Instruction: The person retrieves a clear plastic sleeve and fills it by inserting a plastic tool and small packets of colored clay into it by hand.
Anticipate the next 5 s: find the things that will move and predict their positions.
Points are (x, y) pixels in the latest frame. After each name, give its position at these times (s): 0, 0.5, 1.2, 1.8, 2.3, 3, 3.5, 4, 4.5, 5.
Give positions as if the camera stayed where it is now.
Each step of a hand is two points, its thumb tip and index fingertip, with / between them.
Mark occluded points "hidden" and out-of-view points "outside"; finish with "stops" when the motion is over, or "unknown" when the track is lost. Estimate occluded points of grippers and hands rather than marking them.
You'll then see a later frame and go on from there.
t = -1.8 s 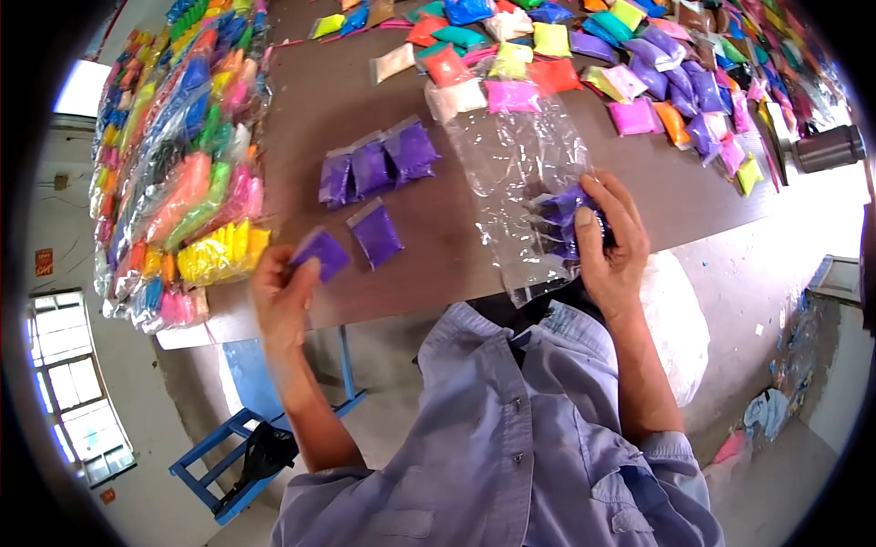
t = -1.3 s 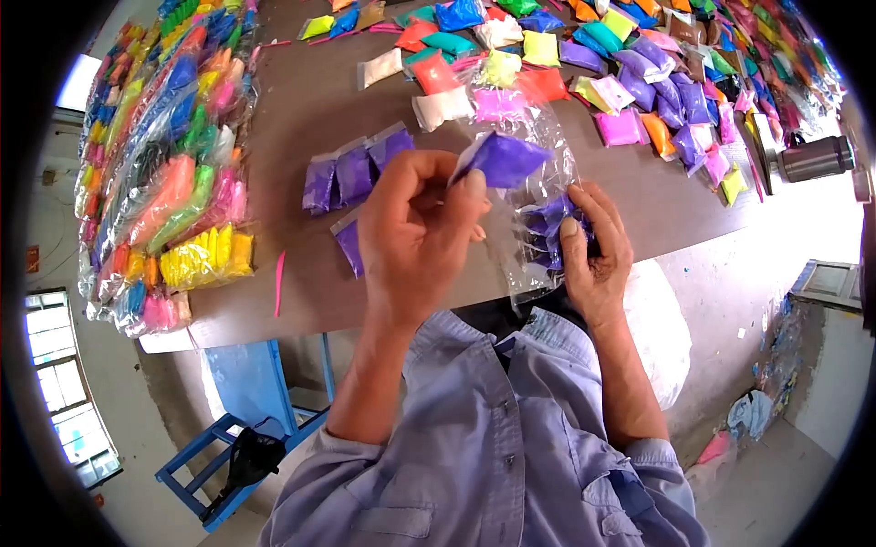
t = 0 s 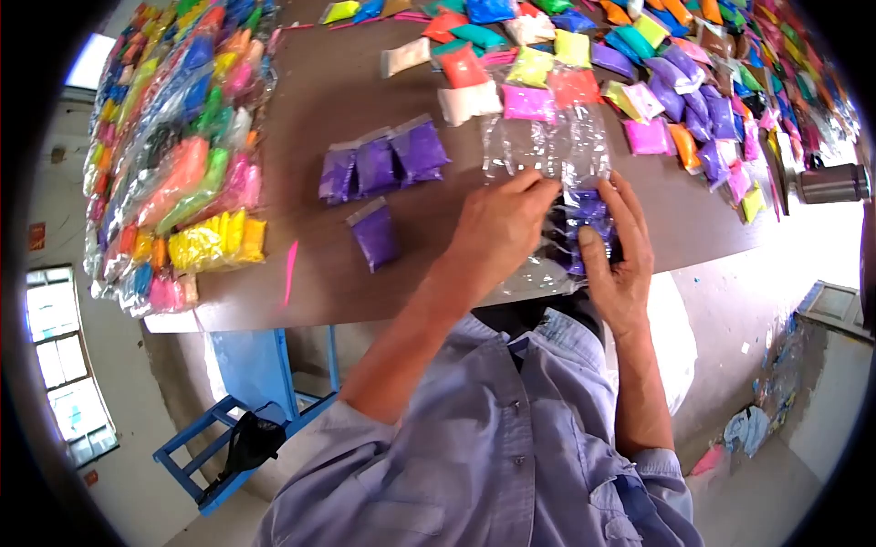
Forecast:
purple clay packet: (372, 235) (378, 244) (535, 165) (586, 184) (570, 199) (576, 205) (574, 201) hidden hidden hidden
purple clay packet: (420, 146) (420, 146) (420, 146) (420, 146) (420, 146) (429, 154) (526, 173) (576, 184) stops
left hand: (539, 202)/(552, 190) (371, 238)/(351, 220) (515, 168)/(503, 157) (550, 185)/(563, 173) (481, 188)/(483, 166) (418, 165)/(410, 145) (514, 177)/(505, 166) (543, 186)/(556, 168) (464, 169)/(464, 144) (373, 160)/(371, 130)

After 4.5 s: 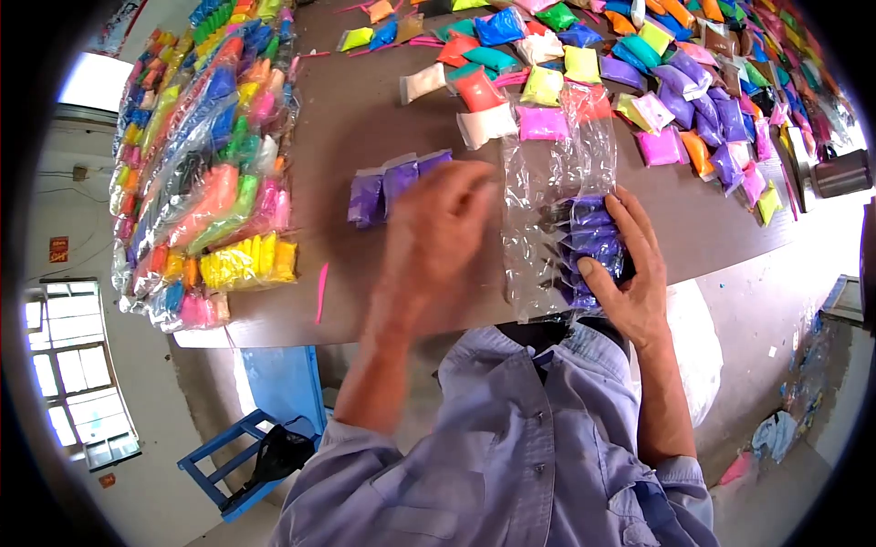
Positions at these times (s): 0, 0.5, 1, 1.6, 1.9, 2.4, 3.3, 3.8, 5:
clear plastic sleeve: (561, 212) (562, 215) (568, 220) (577, 222) (550, 236) (542, 232) (547, 231) (556, 227) (556, 236)
purple clay packet: (400, 179) (400, 190) (562, 179) (593, 190) (565, 207) (563, 206) (563, 206) (566, 200) hidden
purple clay packet: (365, 197) (365, 197) (365, 197) (365, 197) (365, 197) (380, 222) (393, 220) (539, 172) (569, 193)
left hand: (483, 192)/(482, 168) (397, 185)/(394, 157) (556, 180)/(543, 164) (570, 201)/(574, 183) (536, 216)/(542, 197) (382, 211)/(370, 184) (407, 224)/(395, 209) (517, 189)/(506, 174) (537, 214)/(551, 195)
right hand: (584, 264)/(610, 201) (587, 263)/(611, 201) (588, 264)/(612, 200) (598, 236)/(619, 182) (571, 258)/(583, 198) (575, 256)/(584, 196) (577, 258)/(588, 199) (579, 253)/(596, 193) (568, 261)/(585, 197)

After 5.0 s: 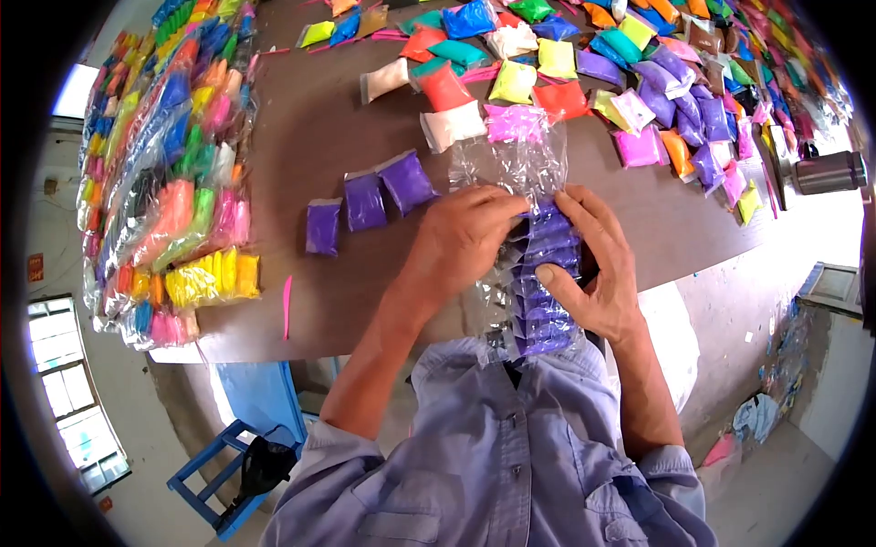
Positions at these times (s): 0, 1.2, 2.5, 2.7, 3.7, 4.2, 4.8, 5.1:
purple clay packet: (407, 182) (468, 180) (542, 187) (541, 186) (545, 192) (545, 193) (544, 190) hidden
purple clay packet: (364, 201) (364, 201) (364, 201) (364, 201) (369, 201) (395, 179) (501, 161) (517, 169)
left hand: (507, 222)/(522, 202) (450, 195)/(443, 175) (516, 197)/(517, 172) (510, 199)/(509, 176) (362, 182)/(347, 159) (387, 182)/(374, 158) (478, 169)/(467, 151) (493, 175)/(489, 156)

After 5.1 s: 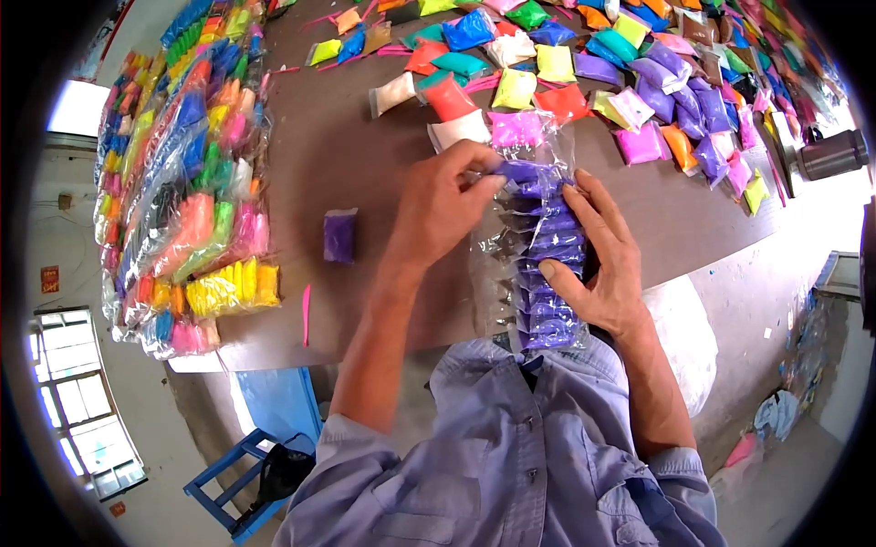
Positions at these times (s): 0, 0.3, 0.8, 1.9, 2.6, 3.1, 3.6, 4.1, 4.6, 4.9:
clear plastic sleeve: (531, 238) (532, 237) (536, 237) (538, 241) (543, 236) (541, 231) (536, 243) (471, 251) (425, 254) (438, 253)
purple clay packet: (520, 172) (532, 175) (551, 176) (554, 180) hidden hidden hidden hidden hidden hidden
purple clay packet: (339, 235) (339, 235) (339, 235) (439, 159) (523, 157) (558, 157) (555, 162) hidden hidden hidden
left hand: (499, 179)/(494, 161) (507, 187)/(510, 167) (515, 178)/(527, 154) (421, 168)/(407, 146) (497, 163)/(499, 151) (517, 161)/(528, 147) (482, 301)/(461, 260) (378, 276)/(365, 255) (389, 309)/(359, 272) (407, 322)/(362, 278)
right hand: (548, 262)/(569, 190) (548, 263)/(568, 192) (546, 262)/(567, 193) (551, 261)/(572, 194) (548, 264)/(570, 194) (548, 262)/(572, 192) (546, 251)/(576, 191) (492, 290)/(526, 232) (566, 235)/(577, 192) (553, 213)/(566, 172)

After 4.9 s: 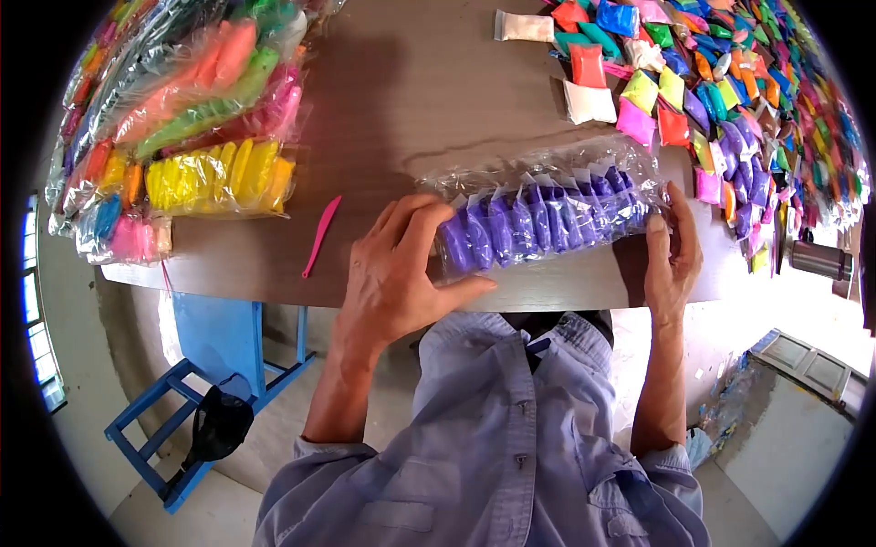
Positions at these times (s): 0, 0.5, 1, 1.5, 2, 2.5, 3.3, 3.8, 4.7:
clear plastic sleeve: (541, 212) (543, 220) (552, 224) (555, 226) (558, 228) (571, 229) (577, 227) (579, 226) (595, 232)
left hand: (476, 279)/(453, 211) (480, 301)/(459, 225) (493, 287)/(475, 230) (476, 300)/(451, 225) (482, 301)/(463, 221) (509, 297)/(507, 215) (544, 282)/(542, 197) (563, 279)/(568, 191) (586, 273)/(602, 179)

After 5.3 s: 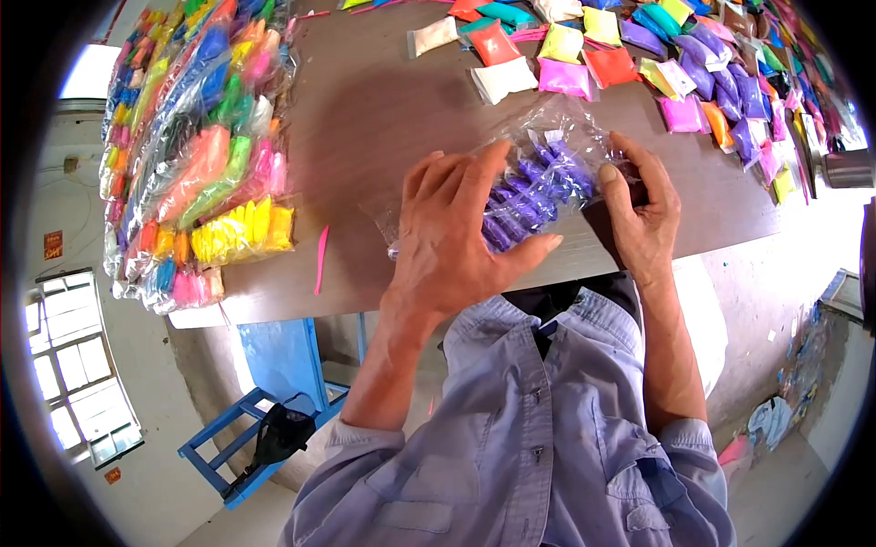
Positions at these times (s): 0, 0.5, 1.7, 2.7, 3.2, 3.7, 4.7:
clear plastic sleeve: (509, 200) (516, 196) (520, 210) (521, 222) (522, 229) (550, 196) (503, 202)
left hand: (534, 237)/(508, 143) (554, 228)/(529, 127) (562, 152)/(556, 130) (523, 216)/(508, 185) (501, 242)/(492, 216) (477, 251)/(457, 206) (439, 218)/(422, 194)

